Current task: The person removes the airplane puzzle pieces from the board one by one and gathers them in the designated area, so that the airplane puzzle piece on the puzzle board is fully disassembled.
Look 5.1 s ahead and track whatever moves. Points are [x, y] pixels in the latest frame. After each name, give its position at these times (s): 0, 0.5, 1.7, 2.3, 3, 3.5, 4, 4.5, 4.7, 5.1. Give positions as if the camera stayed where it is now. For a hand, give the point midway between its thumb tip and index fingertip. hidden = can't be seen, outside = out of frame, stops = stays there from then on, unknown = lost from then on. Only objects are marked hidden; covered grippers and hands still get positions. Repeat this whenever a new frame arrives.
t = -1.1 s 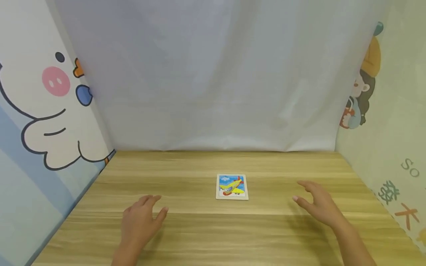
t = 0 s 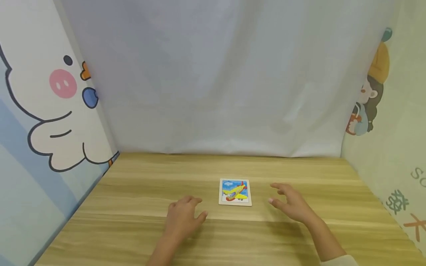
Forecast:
left hand: [202, 202] [212, 201] [230, 193] [235, 201] stops
right hand: [264, 188] [255, 187] [235, 179] [231, 175] [224, 179] stops

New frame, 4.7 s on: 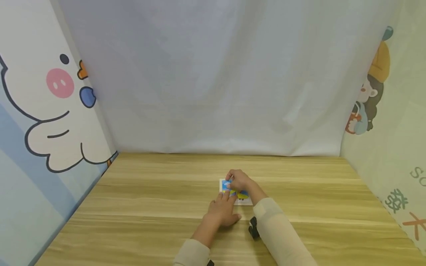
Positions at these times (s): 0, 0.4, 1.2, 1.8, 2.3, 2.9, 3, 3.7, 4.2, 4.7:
blue puzzle piece with cloud: [226, 184] [227, 183] [232, 178] [241, 180] [254, 180] [258, 180] [258, 181] [255, 182] stops
right hand: [224, 180] [224, 180] [228, 171] [237, 175] [250, 173] [254, 174] [254, 174] [252, 175] [253, 173] [250, 171]

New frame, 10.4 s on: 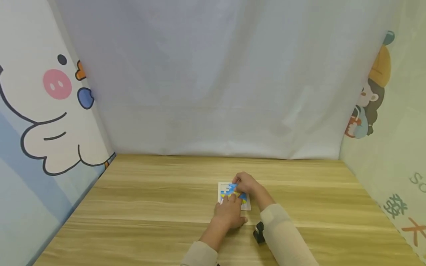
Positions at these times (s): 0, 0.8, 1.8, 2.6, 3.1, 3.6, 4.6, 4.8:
blue sky puzzle piece: [232, 187] [232, 186] [232, 185] [244, 186] [259, 183] [268, 182] [271, 185] [271, 185]
right hand: [230, 184] [229, 184] [229, 181] [242, 181] [255, 179] [265, 177] [268, 180] [268, 181]

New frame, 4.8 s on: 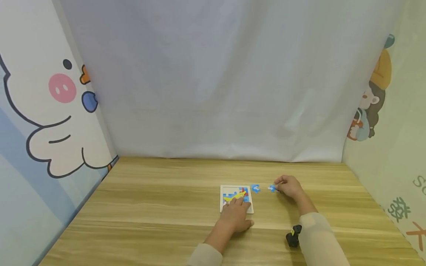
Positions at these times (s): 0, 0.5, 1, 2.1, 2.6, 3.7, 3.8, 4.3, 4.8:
right hand: [270, 183] [269, 182] [261, 180] [243, 184] [240, 187] [239, 187] [239, 186] [240, 183] [242, 183]

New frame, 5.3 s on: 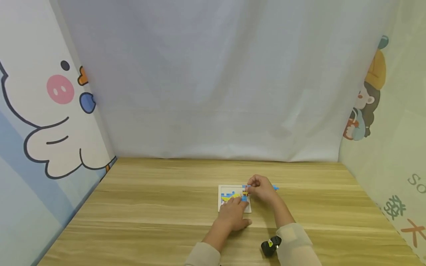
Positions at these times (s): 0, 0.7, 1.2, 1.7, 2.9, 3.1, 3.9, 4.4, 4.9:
airplane tail puzzle piece: [246, 191] [252, 190] [261, 191] [276, 194] [290, 187] [289, 188] [289, 188] hidden hidden
left hand: [245, 207] [245, 207] [244, 206] [242, 209] [233, 215] stops
right hand: [243, 184] [248, 184] [256, 185] [269, 187] [283, 181] [283, 182] [282, 179] [276, 178] [265, 180]

